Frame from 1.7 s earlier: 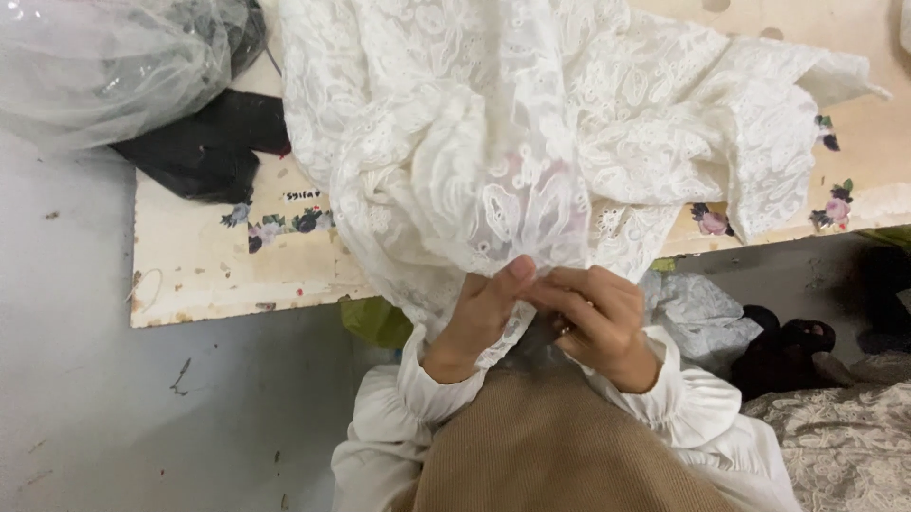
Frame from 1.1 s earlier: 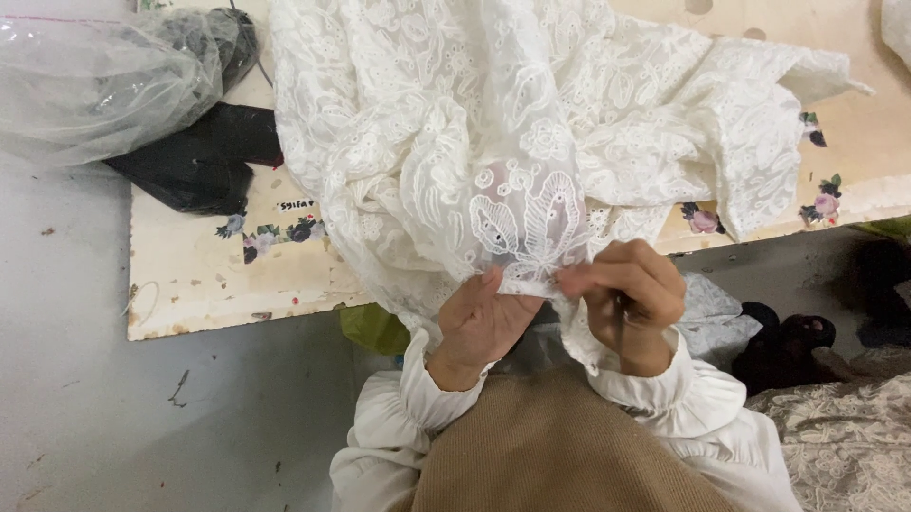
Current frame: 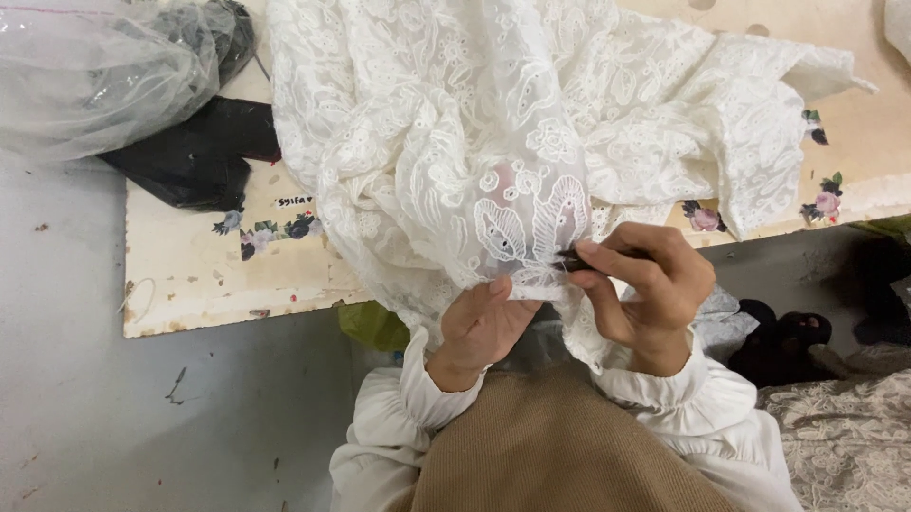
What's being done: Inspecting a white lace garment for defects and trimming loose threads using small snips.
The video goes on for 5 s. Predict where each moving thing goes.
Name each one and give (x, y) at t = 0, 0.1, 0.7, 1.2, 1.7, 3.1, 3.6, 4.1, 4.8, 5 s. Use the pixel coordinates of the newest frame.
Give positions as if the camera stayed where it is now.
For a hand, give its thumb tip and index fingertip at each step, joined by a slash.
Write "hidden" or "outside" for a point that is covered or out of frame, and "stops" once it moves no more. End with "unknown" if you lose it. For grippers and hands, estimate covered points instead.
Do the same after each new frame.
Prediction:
white lace garment: (512, 142) (515, 142) (515, 145) (513, 147) (513, 146) (513, 148) (524, 139) (531, 89) outside outside
small black thread snips: (587, 260) (593, 261) (690, 334) (610, 331) hidden (592, 289) (685, 268) (780, 96) outside outside
left hand: (506, 269)/(541, 233) (504, 270)/(539, 240) (498, 277)/(527, 214) (497, 304)/(525, 277) (492, 289)/(504, 233) (540, 297)/(528, 247) (404, 210)/(435, 205) (301, 105)/(328, 57) outside outside
right hand: (576, 265)/(583, 246) (580, 267)/(585, 255) (650, 328)/(617, 319) (568, 292)/(567, 291) (579, 336)/(590, 319) (579, 293)/(585, 284) (658, 228)/(661, 228) (776, 56)/(786, 62) outside outside

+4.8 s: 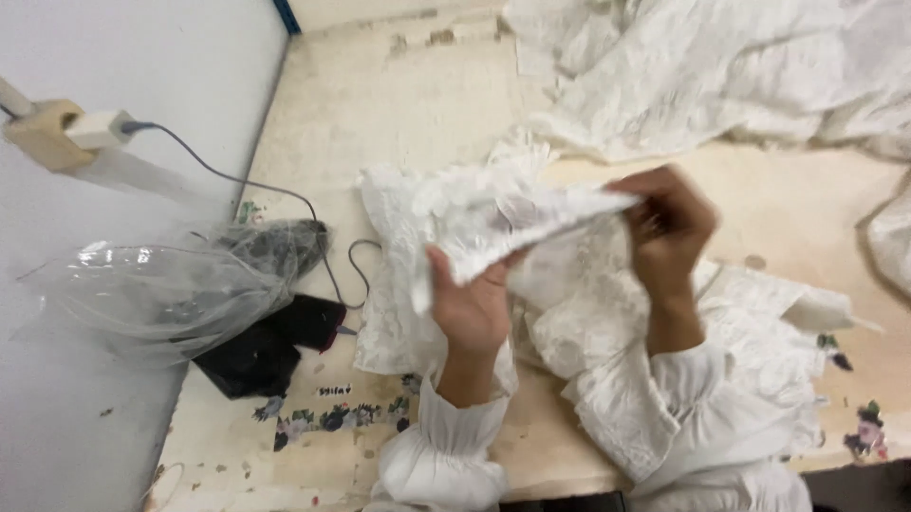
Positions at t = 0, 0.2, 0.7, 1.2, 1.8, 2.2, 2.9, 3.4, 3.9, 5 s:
white lace garment: (555, 270) (556, 262) (552, 287) (556, 290) (550, 271) (552, 279) (566, 269) (559, 287) (561, 287) (549, 297)
small black thread snips: (651, 220) (699, 207) (636, 256) (651, 278) (613, 324) (697, 294) (656, 261) (594, 259) (584, 258) (600, 234)
left hand: (436, 245)/(486, 202) (438, 234)/(477, 204) (519, 268)/(519, 234) (521, 303)/(506, 290) (524, 302)/(529, 277) (508, 287)/(552, 296) (588, 301)/(576, 292) (554, 267)/(543, 275) (558, 266)/(549, 273) (465, 239)/(467, 260)
right hand: (611, 194)/(607, 192) (671, 172)/(675, 184) (588, 238)/(580, 236) (589, 258)/(582, 265) (547, 287)/(553, 273) (616, 288)/(618, 289) (606, 248)/(608, 264) (586, 261)/(603, 246) (582, 255)/(589, 251) (568, 254)/(564, 236)

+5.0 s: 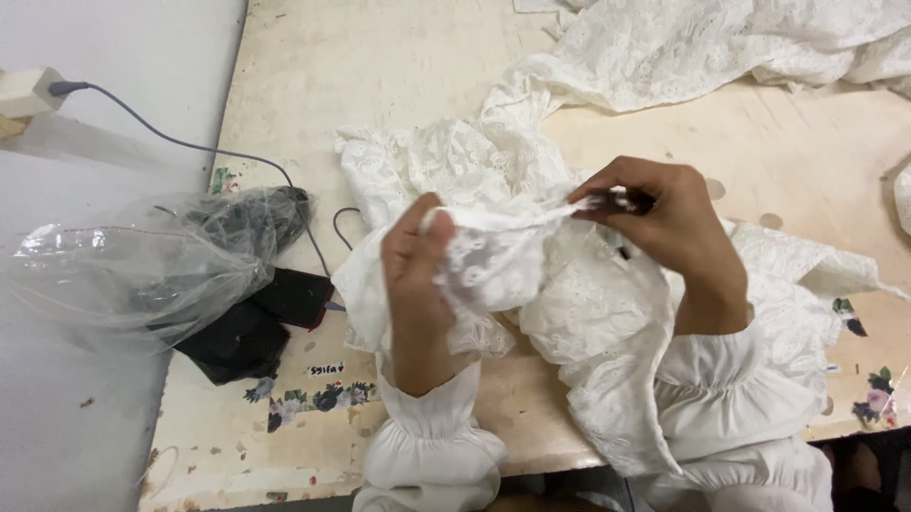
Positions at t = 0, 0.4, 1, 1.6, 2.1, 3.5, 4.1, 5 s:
white lace garment: (555, 277) (552, 279) (561, 273) (568, 264) (562, 243) (571, 246) (577, 242) (578, 242)
small black thread snips: (615, 201) (683, 220) (657, 208) (693, 218) (615, 278) (648, 240) (635, 254) (600, 261)
left hand: (455, 213)/(458, 238) (434, 195)/(430, 213) (450, 204)/(456, 235) (522, 219)/(539, 235) (531, 210)/(557, 205) (579, 268)/(535, 254) (572, 265)/(536, 247) (576, 274)/(559, 236)
right hand: (577, 224)/(573, 203) (631, 248)/(619, 237) (593, 231)/(590, 219) (632, 229)/(619, 225) (553, 291)/(549, 284) (583, 245)/(589, 218) (605, 264)/(619, 237) (595, 263)/(608, 245)

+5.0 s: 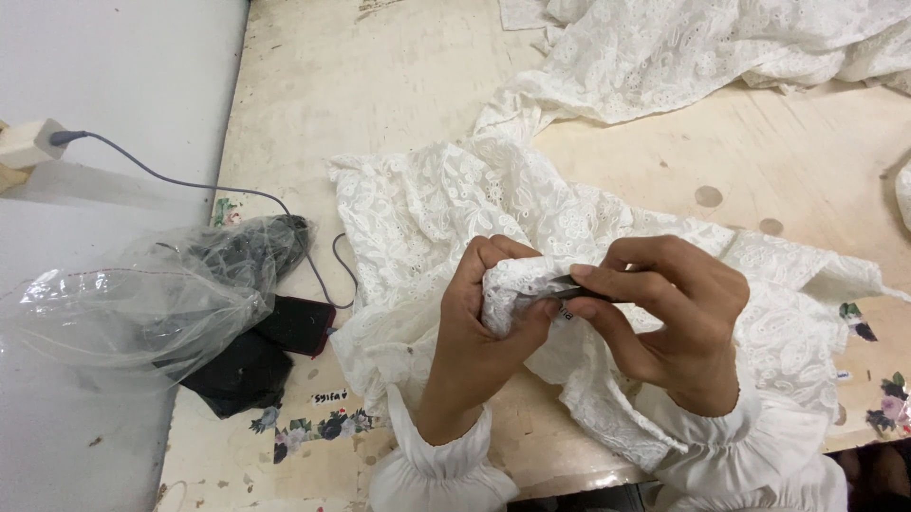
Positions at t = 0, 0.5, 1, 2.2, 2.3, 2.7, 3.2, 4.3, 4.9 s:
white lace garment: (555, 270) (551, 270) (550, 273) (556, 273) (557, 271) (553, 259) (556, 273) (554, 269) (543, 289)
small black thread snips: (576, 289) (615, 299) (648, 266) (638, 272) (630, 273) (590, 315) (644, 280) (566, 296) (642, 241)
left hand: (555, 302)/(535, 265) (550, 292)/(530, 260) (543, 284)/(505, 245) (538, 287)/(496, 253) (534, 288)/(491, 264) (530, 282)/(491, 270) (523, 277)/(483, 263) (504, 267)/(470, 254) (467, 251)/(457, 263)
right hand: (571, 291)/(583, 272) (558, 315)/(584, 273) (587, 257)/(583, 276) (605, 294)/(605, 249) (569, 309)/(572, 241) (540, 284)/(548, 268) (580, 260)/(572, 280) (549, 305)/(546, 276) (590, 253)/(587, 266)

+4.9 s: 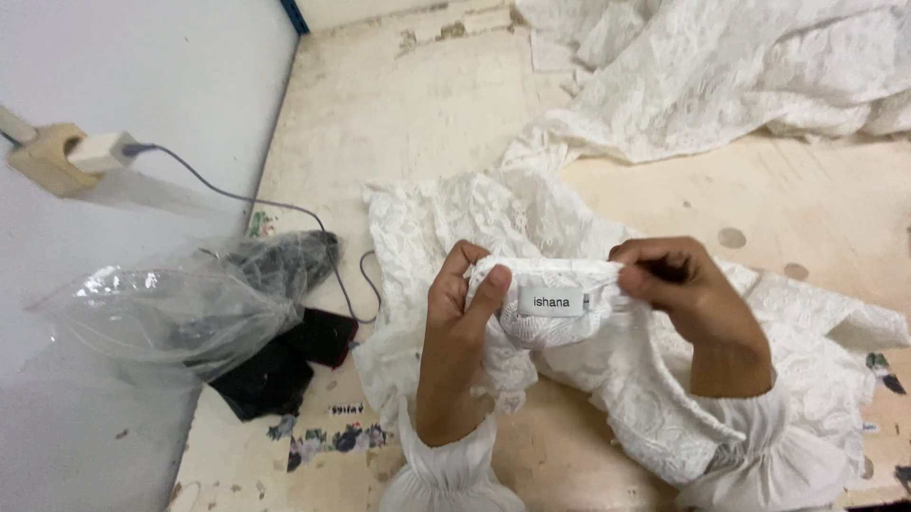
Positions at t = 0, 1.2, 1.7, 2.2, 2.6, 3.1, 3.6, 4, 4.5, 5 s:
white lace garment: (569, 306) (570, 307) (587, 299) (589, 302) (592, 301) (596, 301) (605, 303) stops
small black thread snips: (666, 267) (770, 187) (632, 344) (748, 341) (694, 342) (626, 321) (653, 341) (748, 306) (715, 300) (687, 318)
left hand: (501, 264)/(490, 275) (536, 290)/(510, 257) (575, 307)/(565, 301) (571, 310)/(563, 286) (592, 330)/(586, 313) (587, 329)/(580, 300) (605, 329)/(602, 318) (612, 336)/(603, 340) (594, 328)/(598, 299) (575, 316)/(567, 294)
right hand: (615, 275)/(612, 288) (724, 207)/(751, 161) (576, 305)/(587, 284) (670, 356)/(672, 363) (621, 324)/(618, 326) (604, 329)/(618, 303) (599, 351)/(625, 302) (663, 288)/(650, 298) (644, 286)/(640, 301) (619, 333)/(623, 282)

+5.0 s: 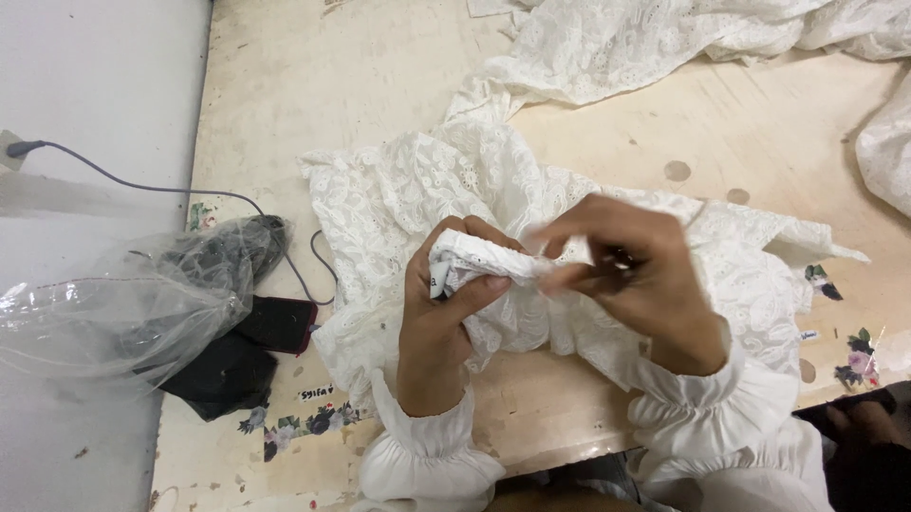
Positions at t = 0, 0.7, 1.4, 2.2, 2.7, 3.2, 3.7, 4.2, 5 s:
white lace garment: (534, 256) (526, 261) (512, 257) (502, 252) (503, 254) (505, 252) (505, 255) (514, 265) (528, 257)
small black thread snips: (616, 262) (749, 218) (635, 267) (633, 238) (567, 262) (565, 266) (737, 277) (615, 228) (661, 192)
left hand: (505, 275)/(495, 254) (440, 273)/(417, 223) (471, 244)/(436, 268) (512, 273)/(473, 272) (504, 269)/(454, 271) (507, 269)/(459, 274) (495, 264)/(451, 265) (363, 231)/(336, 265) (467, 224)/(473, 247)
right hand: (553, 286)/(551, 234) (691, 183)/(717, 185) (586, 288)/(576, 251) (565, 242)/(563, 231) (544, 269)/(555, 243) (546, 268)/(557, 249) (673, 272)/(661, 275) (566, 245)/(565, 225) (577, 203)/(583, 195)

